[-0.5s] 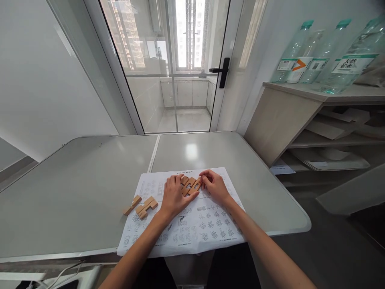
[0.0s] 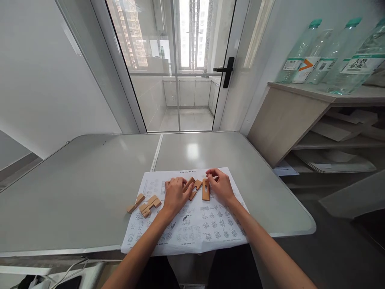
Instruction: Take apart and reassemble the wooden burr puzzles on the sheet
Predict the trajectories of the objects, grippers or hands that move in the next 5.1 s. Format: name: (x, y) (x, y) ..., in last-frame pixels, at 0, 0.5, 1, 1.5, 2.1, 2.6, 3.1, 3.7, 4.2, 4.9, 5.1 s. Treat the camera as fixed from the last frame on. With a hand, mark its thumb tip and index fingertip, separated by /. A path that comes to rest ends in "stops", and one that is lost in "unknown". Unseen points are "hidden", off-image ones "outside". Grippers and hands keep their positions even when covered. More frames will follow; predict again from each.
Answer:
dark wooden slotted plank: (188, 185) (185, 175) (183, 172) (186, 175) (189, 176) (189, 176) (194, 179) (195, 180) stops
dark wooden notched plank: (206, 189) (205, 189) (206, 193) (204, 185) (202, 183) (206, 179) (206, 173) (204, 175) stops
left hand: (192, 184)/(188, 187) (184, 175)/(187, 179) (185, 175)/(188, 175) (186, 175)/(187, 172) (188, 177)/(190, 176) (189, 177)/(190, 176) (192, 179)/(194, 179) (194, 181)/(197, 182) (195, 182)/(198, 183) stops
right hand: (209, 174)/(206, 175) (208, 176)/(206, 177) (203, 184)/(201, 181) (202, 187)/(200, 179) (201, 185)/(200, 180) (203, 180)/(208, 181) (206, 173)/(204, 178) (202, 183)/(198, 176) (203, 183)/(199, 172) (200, 187)/(199, 169) (198, 188)/(199, 169)

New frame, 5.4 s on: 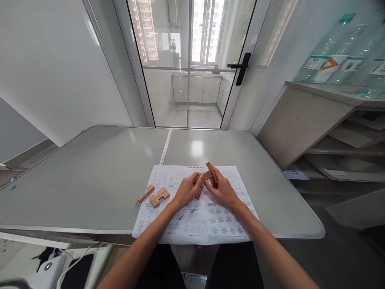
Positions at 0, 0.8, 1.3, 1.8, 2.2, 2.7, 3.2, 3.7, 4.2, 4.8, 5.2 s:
dark wooden slotted plank: (205, 177) (205, 176) (206, 176) (206, 176) (206, 177) (206, 178) (206, 177) (206, 178) (206, 176) (204, 174) (199, 170)
dark wooden notched plank: (212, 172) (212, 172) (211, 171) (211, 172) (211, 172) (210, 173) (210, 173) (209, 173) (206, 175) (204, 173) (199, 170)
right hand: (206, 182)/(207, 165) (206, 182)/(208, 164) (206, 181)/(208, 165) (207, 182)/(208, 164) (206, 182)/(207, 165) (207, 182)/(206, 166) (208, 182)/(207, 166) (207, 182)/(206, 166) (207, 182)/(201, 169) (207, 180)/(206, 167) (199, 193)/(203, 168)

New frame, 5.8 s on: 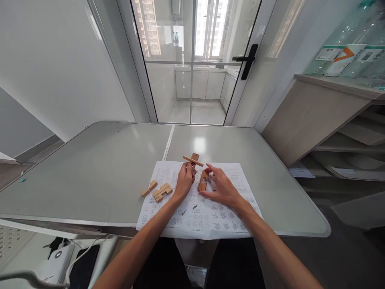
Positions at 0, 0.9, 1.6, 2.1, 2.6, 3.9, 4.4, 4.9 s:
dark wooden slotted plank: (194, 161) (198, 161) (200, 163) (199, 162) (200, 162) (208, 167) stops
dark wooden notched plank: (193, 161) (196, 162) (198, 164) (198, 163) (196, 162) (208, 168) (214, 164) (210, 169)
dark wooden notched plank: (203, 181) (216, 166) (217, 166) (216, 164) (208, 170) stops
left hand: (192, 162)/(193, 168) (197, 164)/(196, 169) (200, 167)/(199, 169) (200, 166)/(198, 170) (197, 163)/(197, 169) unknown
right hand: (202, 191)/(205, 163) (211, 174)/(219, 155) (212, 173)/(220, 156) (212, 170)/(213, 166) (211, 172)/(206, 168) (212, 171)/(211, 170) (214, 170)/(215, 171) (210, 173)/(209, 172)

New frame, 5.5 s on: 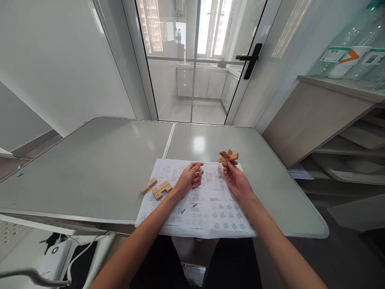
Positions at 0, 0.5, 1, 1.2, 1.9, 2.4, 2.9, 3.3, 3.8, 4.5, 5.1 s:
light wooden notched block: (149, 186) (149, 186) (149, 186) (149, 186) (149, 185) (160, 186) (186, 191) (185, 191) (180, 195) (185, 167) (192, 170)
light wooden notched block: (160, 188) (160, 188) (160, 188) (160, 188) (160, 188) (166, 185) (194, 187) (193, 191) stops
light wooden notched block: (163, 191) (163, 191) (163, 191) (163, 191) (163, 191) (167, 194) (195, 201) (195, 200) (195, 201) (209, 167) (206, 171)
left hand: (202, 163)/(203, 165) (202, 163)/(203, 166) (203, 164)/(204, 168) (207, 168)/(206, 171) (159, 196)/(146, 180) (164, 203)/(159, 185) (187, 208)/(185, 184) (190, 210)/(186, 184) (181, 201)/(181, 192) (189, 171)/(190, 169) (195, 173)/(198, 175)
right hand: (227, 162)/(228, 162) (232, 162)/(233, 161) (232, 161)/(231, 162) (226, 162)/(225, 166) (216, 166)/(215, 172) (215, 166)/(215, 172) (209, 173)/(209, 176) (198, 206)/(200, 194) (198, 202)/(198, 195) (216, 168)/(214, 169) (213, 173)/(213, 172)

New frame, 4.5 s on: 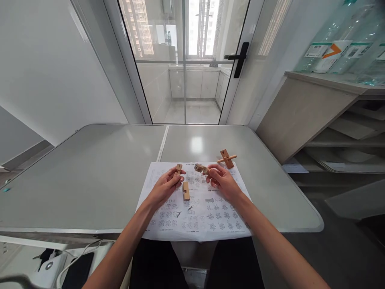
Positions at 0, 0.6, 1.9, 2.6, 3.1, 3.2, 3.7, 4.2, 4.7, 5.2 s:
light wooden notched block: (178, 171) (186, 174) (191, 176) (192, 177) (193, 176) (193, 176) (194, 177) (193, 177) (194, 178) (186, 174)
light wooden notched block: (202, 169) (200, 173) (193, 178) (194, 180) (194, 180) (194, 180) (193, 180) (192, 181) (191, 182) (183, 175)
left hand: (182, 174)/(184, 172) (189, 177)/(192, 178) (195, 183)/(197, 187) (196, 184)/(199, 187) (195, 184)/(198, 188) (195, 184)/(198, 188) (196, 186)/(198, 189) (195, 185)/(194, 187) (196, 186)/(196, 189) (187, 174)/(189, 178)
right hand: (209, 170)/(208, 171) (206, 175)/(208, 173) (199, 184)/(204, 182) (199, 186)/(203, 182) (198, 186)/(203, 182) (198, 186)/(203, 182) (198, 186)/(203, 183) (197, 188)/(199, 184) (197, 189)/(200, 185) (192, 198)/(193, 183)

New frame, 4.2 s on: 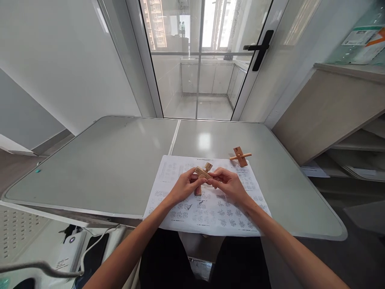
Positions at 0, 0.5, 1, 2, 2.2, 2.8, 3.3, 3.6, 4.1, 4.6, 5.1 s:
light wooden notched block: (205, 171) (206, 172) (198, 167) (196, 169) (197, 170) (196, 172) stops
light wooden notched block: (198, 191) (198, 191) (198, 191) (206, 174) (206, 174) (204, 174) (206, 176) (206, 178) (206, 182) (208, 181) (209, 177)
light wooden notched block: (204, 174) (203, 175) (195, 168) (199, 176) stops
left hand: (206, 178)/(205, 181) (207, 179)/(206, 182) (199, 167)/(200, 171) (196, 165)/(198, 168) (197, 166)/(202, 168) (206, 176)/(203, 171) (208, 184)/(207, 175) (207, 185)/(207, 178) (205, 183)/(206, 178) (204, 181)/(204, 180) (207, 185)/(205, 173)
right hand: (209, 182)/(210, 178) (208, 182)/(211, 179) (202, 191)/(204, 177) (206, 183)/(206, 167) (207, 183)/(207, 167) (208, 182)/(204, 168) (208, 185)/(205, 171) (207, 188)/(206, 172) (206, 190)/(207, 173) (206, 189)/(208, 172) (207, 185)/(207, 170)

